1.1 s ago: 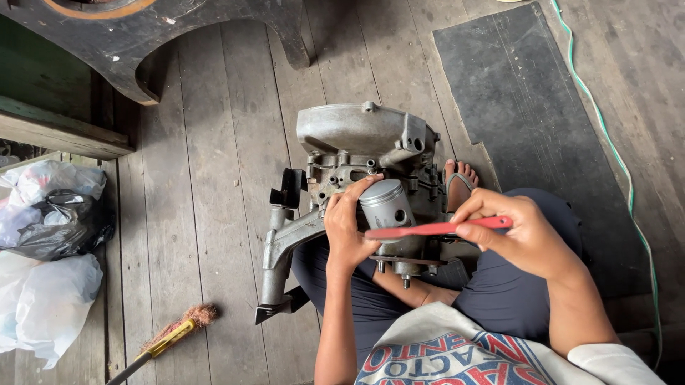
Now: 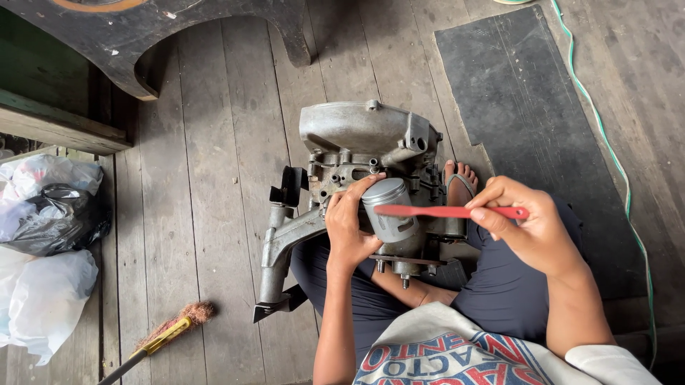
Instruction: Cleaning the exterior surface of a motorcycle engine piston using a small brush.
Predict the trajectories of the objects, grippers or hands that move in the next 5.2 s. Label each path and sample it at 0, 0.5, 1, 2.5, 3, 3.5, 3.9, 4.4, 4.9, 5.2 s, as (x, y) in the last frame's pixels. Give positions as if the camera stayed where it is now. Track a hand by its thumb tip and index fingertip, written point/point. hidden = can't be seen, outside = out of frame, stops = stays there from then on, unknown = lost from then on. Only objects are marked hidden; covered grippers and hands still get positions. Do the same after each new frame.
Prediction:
small red-handled brush: (452, 212) (440, 225) (452, 210) (442, 225) (457, 202) (443, 230) (446, 225) (436, 220) (447, 242) (435, 221)
left hand: (391, 218)/(375, 176) (395, 220)/(375, 177) (392, 217)/(374, 176) (392, 219)/(375, 177) (391, 218)/(373, 176) (404, 222)/(374, 176) (399, 221)/(375, 176) (390, 224)/(376, 178) (398, 224)/(372, 176) (409, 225)/(374, 176)
right hand: (474, 221)/(472, 217) (466, 230)/(466, 224) (476, 217)/(473, 214) (468, 228)/(468, 223) (479, 214)/(477, 207) (468, 232)/(470, 228) (469, 229)/(469, 223) (457, 226)/(467, 217) (485, 225)/(489, 237) (471, 216)/(477, 229)

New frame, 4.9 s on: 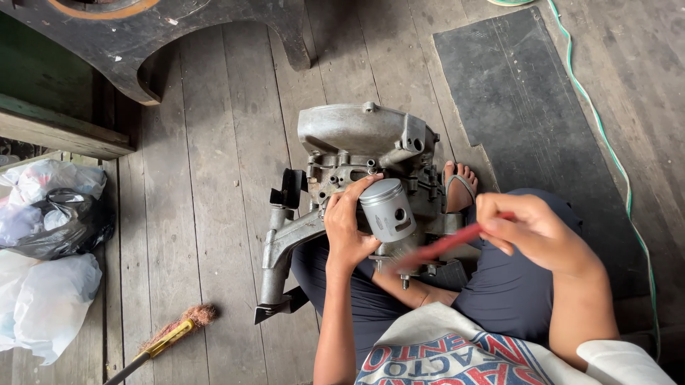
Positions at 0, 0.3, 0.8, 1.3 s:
small red-handled brush: (447, 243) (436, 222) (471, 241) (464, 230)
right hand: (485, 225)/(489, 237) (471, 216)/(478, 230) (502, 205)/(493, 218) (506, 207)/(497, 227)

